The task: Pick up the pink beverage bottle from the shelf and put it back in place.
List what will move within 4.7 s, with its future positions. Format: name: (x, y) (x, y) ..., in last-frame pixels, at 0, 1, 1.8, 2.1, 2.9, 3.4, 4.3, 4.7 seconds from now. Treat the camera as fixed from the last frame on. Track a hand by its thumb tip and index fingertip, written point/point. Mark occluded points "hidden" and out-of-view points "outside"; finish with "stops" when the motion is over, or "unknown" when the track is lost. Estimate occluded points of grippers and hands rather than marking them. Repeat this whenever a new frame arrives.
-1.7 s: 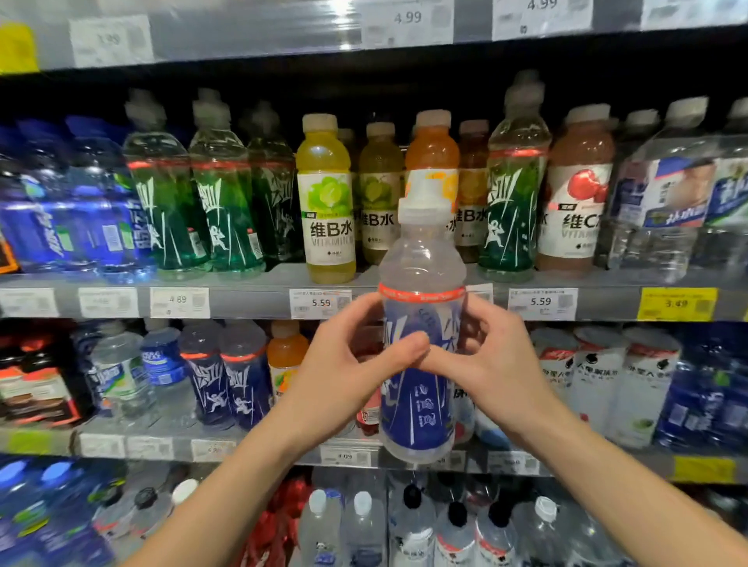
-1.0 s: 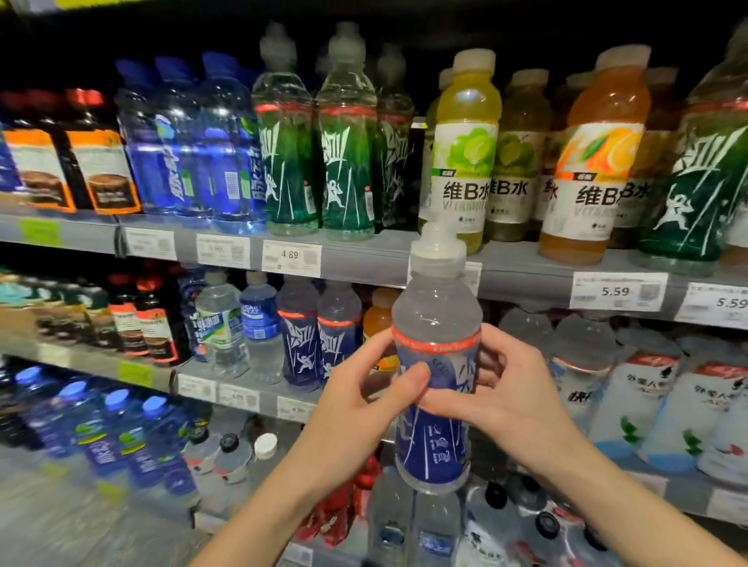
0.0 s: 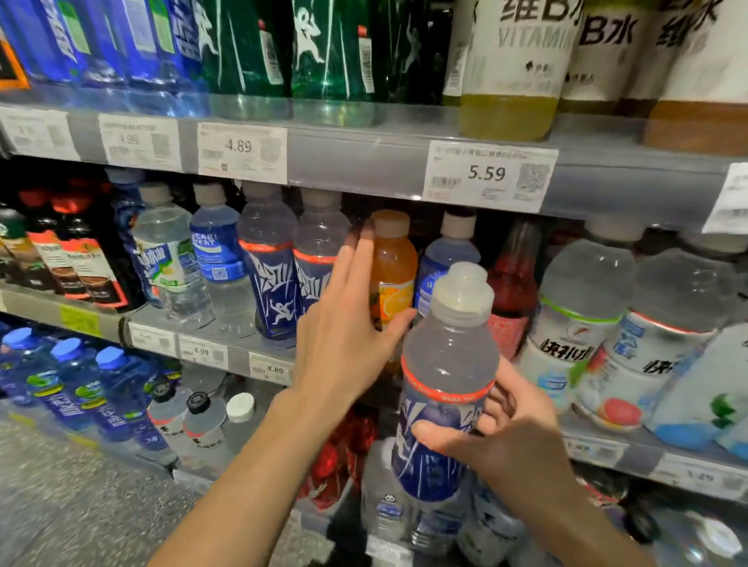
sports drink bottle with navy label: (444, 392) (448, 313) (377, 296) (384, 289) (387, 277) stops
orange vitamin drink bottle: (392, 275) (303, 315) (270, 321) (276, 326) (297, 333) (340, 342) outside outside
left hand: (418, 306)/(367, 222) (336, 328)/(269, 245) (305, 330)/(238, 258) (310, 333)/(250, 260) (330, 343)/(271, 266) (377, 349)/(319, 265) outside outside
right hand: (415, 451)/(439, 363) (394, 363)/(448, 323) (357, 321)/(413, 249) (370, 302)/(423, 234) (371, 313)/(378, 248) (363, 379)/(356, 301) outside outside

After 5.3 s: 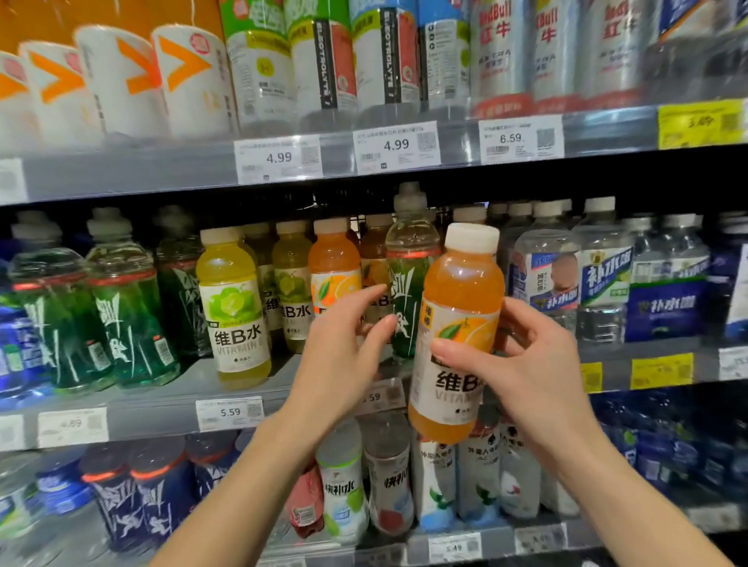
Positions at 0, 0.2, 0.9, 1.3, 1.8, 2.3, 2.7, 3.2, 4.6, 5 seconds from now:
orange vitamin drink bottle: (457, 334) (475, 321) (497, 297) (434, 272) (393, 291) (385, 290) stops
green sports drink bottle: (410, 275) (411, 277) (367, 275) (302, 323) (276, 342) (279, 357) (276, 394) (139, 413) (178, 290) (178, 290)
lime vitamin drink bottle: (233, 307) (233, 307) (233, 307) (233, 307) (233, 307) (233, 307) (233, 307) (233, 307) (236, 307) (260, 303)
left hand: (394, 317)/(390, 277) (436, 297)/(390, 245) (405, 306)/(356, 265) (329, 354)/(294, 306) (306, 364)/(271, 318) (307, 373)/(276, 331) (296, 420)/(277, 363) (164, 460)/(147, 379) (187, 311)/(151, 286) (188, 312)/(146, 283)
right hand: (434, 352)/(456, 305) (450, 339)/(474, 294) (475, 322)/(507, 283) (406, 287)/(442, 255) (370, 292)/(396, 275) (363, 299)/(388, 269) (241, 416)/(272, 347) (87, 457)/(137, 354) (205, 359)/(243, 317) (233, 352)/(262, 319)

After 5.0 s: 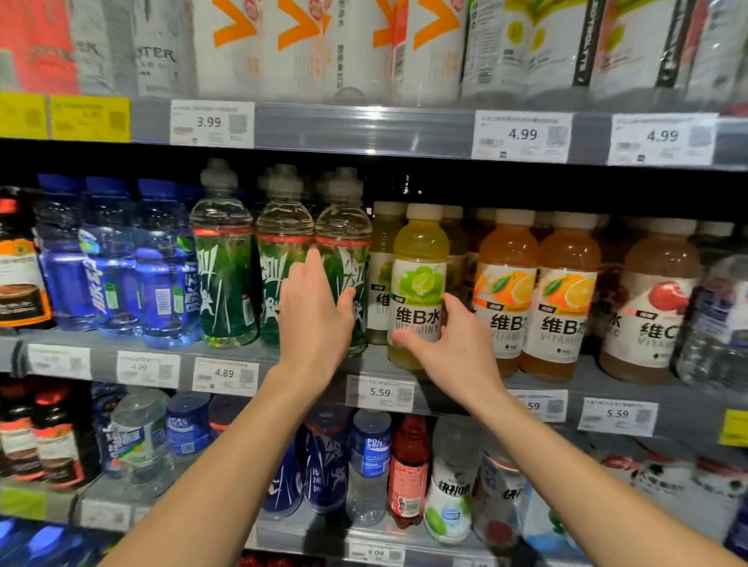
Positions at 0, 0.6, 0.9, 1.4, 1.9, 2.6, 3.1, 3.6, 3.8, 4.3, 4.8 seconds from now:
left hand: (350, 283)/(313, 247) (451, 347)/(445, 320) (528, 333)/(471, 278) (516, 333)/(499, 292) (507, 335)/(481, 286) (604, 408)/(589, 389) (580, 499)/(543, 469) (473, 536)/(447, 506) (412, 533)/(389, 503) (321, 528)/(312, 514) (249, 493)/(243, 482)
right hand: (391, 332)/(417, 302) (556, 330)/(591, 316) (535, 349)/(565, 317) (647, 334)/(691, 305) (622, 349)/(649, 327) (713, 413)/(705, 404) (652, 490)/(647, 444) (536, 525)/(531, 473) (474, 526)/(470, 475) (368, 520)/(369, 485) (334, 530)/(331, 506)

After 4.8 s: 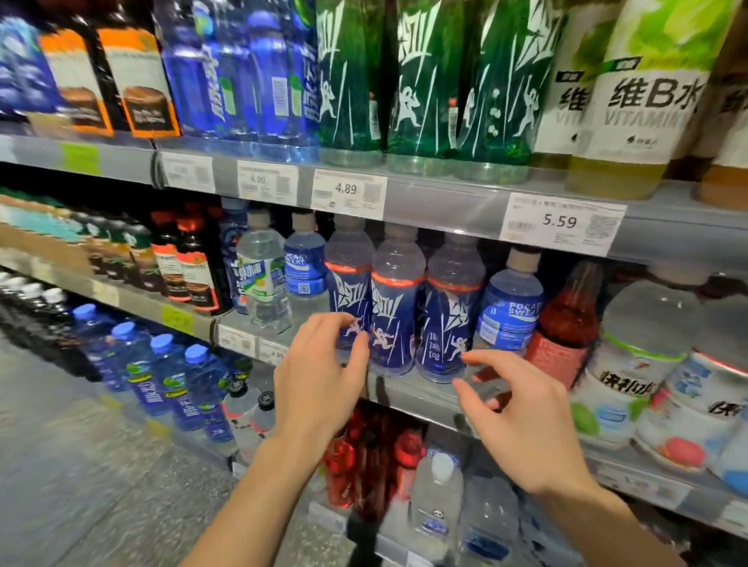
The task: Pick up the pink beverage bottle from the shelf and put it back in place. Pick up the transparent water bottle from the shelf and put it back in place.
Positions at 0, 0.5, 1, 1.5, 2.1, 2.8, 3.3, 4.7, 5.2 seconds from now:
clear water bottle with white cap: (264, 272) (264, 272) (261, 270) (258, 290) (514, 339) outside outside hidden outside
left hand: (362, 332)/(355, 322) (283, 314)/(247, 276) (282, 300)/(248, 288) (279, 324)/(240, 298) (524, 432)/(486, 377) outside outside outside unknown
right hand: (455, 389)/(455, 362) (339, 366)/(346, 325) (313, 377)/(327, 332) (317, 369)/(339, 316) (496, 410)/(544, 350) outside outside unknown

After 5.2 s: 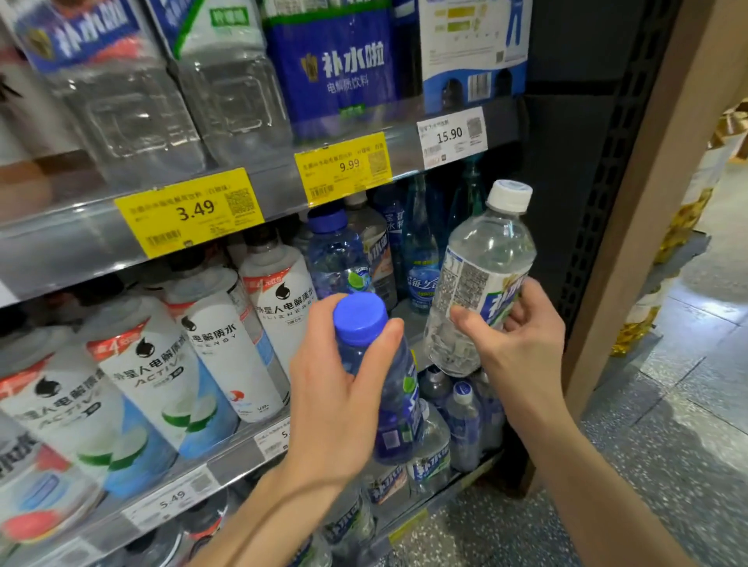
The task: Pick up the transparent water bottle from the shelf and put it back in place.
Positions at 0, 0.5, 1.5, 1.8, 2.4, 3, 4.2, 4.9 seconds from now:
clear water bottle with white cap: (479, 281) (428, 265) (396, 268) (389, 278) (389, 278) (389, 278) hidden hidden
blue bottle with blue cap: (380, 380) (304, 399) (273, 403) (257, 417) (75, 513) outside hidden hidden
left hand: (401, 322)/(375, 309) (337, 352)/(320, 335) (306, 339)/(289, 336) (288, 339)/(270, 337) (113, 495)/(128, 385) outside outside unknown
right hand: (455, 312)/(481, 283) (395, 295)/(438, 260) (385, 293)/(426, 267) (310, 376)/(285, 338) (125, 544)/(134, 420) outside unknown

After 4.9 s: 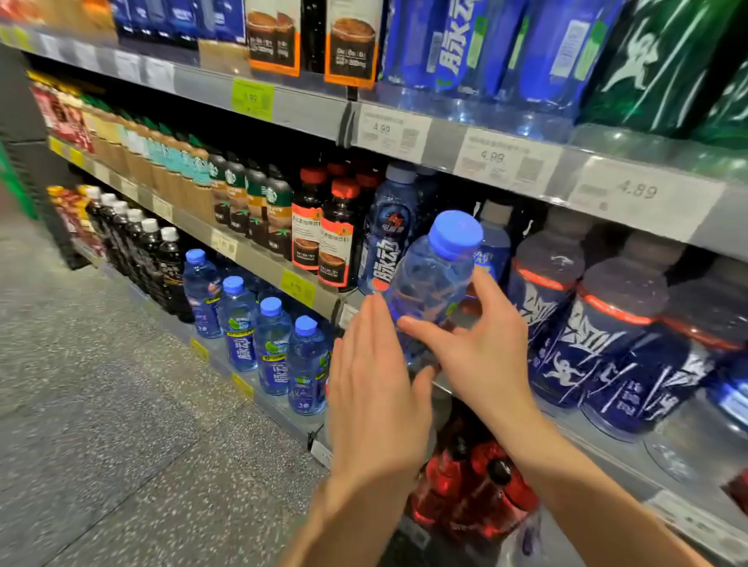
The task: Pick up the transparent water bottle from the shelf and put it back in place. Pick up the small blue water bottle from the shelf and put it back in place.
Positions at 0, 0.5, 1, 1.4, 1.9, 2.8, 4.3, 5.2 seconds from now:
blue bottle with blue cap: (427, 290) (406, 260) (396, 241) (413, 242) (424, 239) (422, 258) (422, 258) hidden
small Pocari Sweat bottle with blue label: (491, 248) (491, 248) (491, 248) (491, 248) (491, 248) (468, 274) (511, 328) outside
left hand: (428, 359)/(379, 282) (425, 362)/(395, 310) (404, 330)/(383, 287) (407, 329)/(381, 287) (388, 325)/(369, 280) (388, 328)/(379, 295) (468, 405)/(457, 364) outside
right hand: (401, 323)/(433, 270) (381, 278)/(412, 244) (381, 266)/(427, 208) (393, 263)/(438, 193) (399, 278)/(425, 200) (478, 254)/(488, 238) (522, 354)/(550, 266) unknown

